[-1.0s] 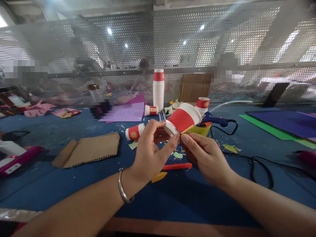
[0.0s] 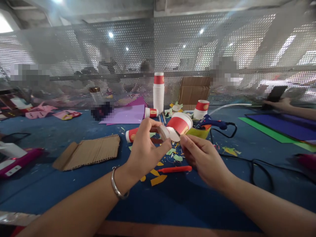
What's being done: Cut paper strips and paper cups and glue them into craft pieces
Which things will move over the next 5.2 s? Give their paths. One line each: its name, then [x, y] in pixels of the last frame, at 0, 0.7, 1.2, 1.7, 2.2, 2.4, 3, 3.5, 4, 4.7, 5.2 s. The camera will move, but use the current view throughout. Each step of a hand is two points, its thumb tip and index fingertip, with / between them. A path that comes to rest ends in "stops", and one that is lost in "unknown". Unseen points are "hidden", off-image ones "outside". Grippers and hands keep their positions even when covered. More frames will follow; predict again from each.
red and white paper cup: [180, 124] [175, 132] stops
white paper cup bottom: [165, 133] [168, 131] [171, 134] stops
left hand: [171, 140]/[162, 128] [175, 137]/[166, 124] [176, 142]/[167, 128] [177, 142]/[168, 129] [178, 141]/[168, 128] [177, 142]/[167, 128] [178, 144]/[166, 127] [179, 145]/[168, 129] [179, 144]/[167, 129] [179, 145]/[166, 126] [180, 146]/[169, 127]
right hand: [182, 135]/[188, 151] [176, 141]/[181, 151] [177, 144]/[183, 153] [178, 144]/[184, 154] stops

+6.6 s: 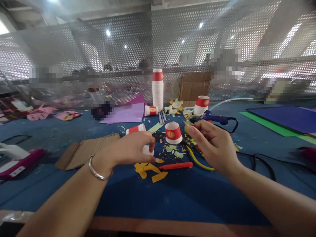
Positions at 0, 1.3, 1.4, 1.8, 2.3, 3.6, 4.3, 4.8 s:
red and white paper cup: [173, 133] [205, 90] [206, 90] [203, 100] stops
red and white paper cup: [135, 130] [135, 130] [135, 130] [135, 130] [139, 132] [171, 128] [167, 122] [166, 120]
red-handled scissors: [192, 125] [179, 146] [179, 145] [181, 142] [180, 140] [195, 126] [199, 119] [176, 137]
left hand: [156, 156]/[152, 152] [203, 86]/[206, 89] [205, 87]/[207, 90] [190, 89]/[196, 88] [138, 136]/[149, 118] [177, 139]/[167, 127] [163, 126]/[161, 130] [161, 125]/[163, 128]
right hand: [188, 128]/[193, 139] [170, 148]/[183, 152] [171, 148]/[183, 152] [172, 143]/[185, 147] [172, 142]/[184, 148] [186, 127]/[189, 131] [194, 122]/[192, 126] [177, 136]/[179, 148]

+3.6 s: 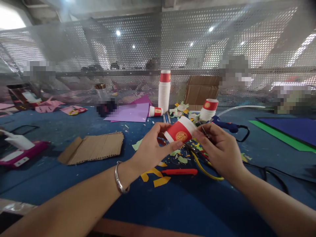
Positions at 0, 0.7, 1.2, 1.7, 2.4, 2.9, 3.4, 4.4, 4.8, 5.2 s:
red and white paper cup: [180, 132] [176, 125] [176, 123] [175, 122] [176, 123] [176, 125] [183, 128] [184, 129] [185, 129] [186, 127]
red-handled scissors: [204, 131] [209, 124] [182, 141] [183, 140] [183, 142] [182, 144] [184, 143] stops
left hand: [183, 143]/[173, 129] [170, 129]/[167, 133] [167, 127]/[169, 131] [172, 129]/[168, 129] [176, 136]/[168, 124] [176, 139]/[167, 122] [182, 143]/[174, 127] [183, 145]/[175, 128] [184, 145]/[176, 127] [182, 145]/[175, 124]
right hand: [193, 131]/[196, 136] [203, 127]/[200, 131] [184, 141]/[185, 153] [185, 140]/[190, 154] [185, 140]/[188, 155] [183, 140]/[183, 156] [184, 137]/[184, 151] [186, 136]/[186, 154] [186, 137]/[189, 156] [187, 138]/[191, 159]

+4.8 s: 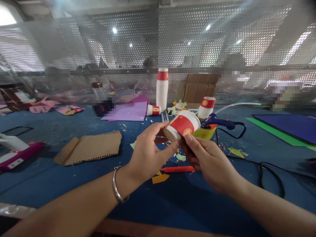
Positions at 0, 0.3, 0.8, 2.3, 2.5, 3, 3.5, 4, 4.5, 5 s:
red and white paper cup: [182, 126] [183, 125] [185, 123] [184, 124] [184, 124] [185, 125] [187, 125] [187, 123] [187, 125] [188, 122]
left hand: [182, 143]/[174, 125] [180, 143]/[173, 122] [180, 136]/[170, 121] [176, 131]/[171, 130] [177, 133]/[171, 130] [179, 137]/[173, 131] [179, 147]/[177, 131] [179, 134]/[173, 128] [183, 143]/[174, 131] [181, 140]/[171, 123]
right hand: [184, 134]/[187, 154] [185, 136]/[189, 156] [185, 135]/[189, 155] [184, 137]/[188, 157] [184, 138]/[188, 157] [185, 139]/[189, 159] [185, 139]/[190, 159] stops

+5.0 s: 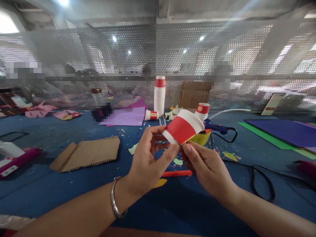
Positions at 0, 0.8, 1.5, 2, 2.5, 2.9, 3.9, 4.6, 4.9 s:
red and white paper cup: [184, 128] [183, 130] [184, 132] [174, 125] [174, 124] [174, 124] [182, 130] stops
left hand: [177, 145]/[168, 129] [175, 139]/[170, 134] [180, 144]/[171, 138] [167, 132]/[162, 130] [170, 134]/[162, 129] [168, 133]/[161, 129] [177, 143]/[171, 138] [177, 144]/[170, 138] [177, 147]/[170, 137]

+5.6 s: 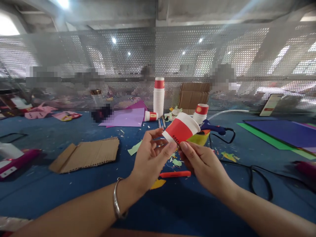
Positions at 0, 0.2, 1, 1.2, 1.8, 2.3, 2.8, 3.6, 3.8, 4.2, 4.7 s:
red and white paper cup: [181, 130] [182, 130] [180, 130] [180, 132] [180, 132] [180, 132] [178, 130] [173, 128] [176, 130] stops
left hand: [175, 142]/[166, 133] [173, 140]/[168, 139] [177, 148]/[169, 141] [178, 149]/[170, 143] [176, 150]/[170, 141] [177, 152]/[170, 145] [172, 140]/[164, 136] [168, 138]/[160, 131] [172, 144]/[162, 135] [171, 142]/[161, 134] [171, 142]/[163, 136]

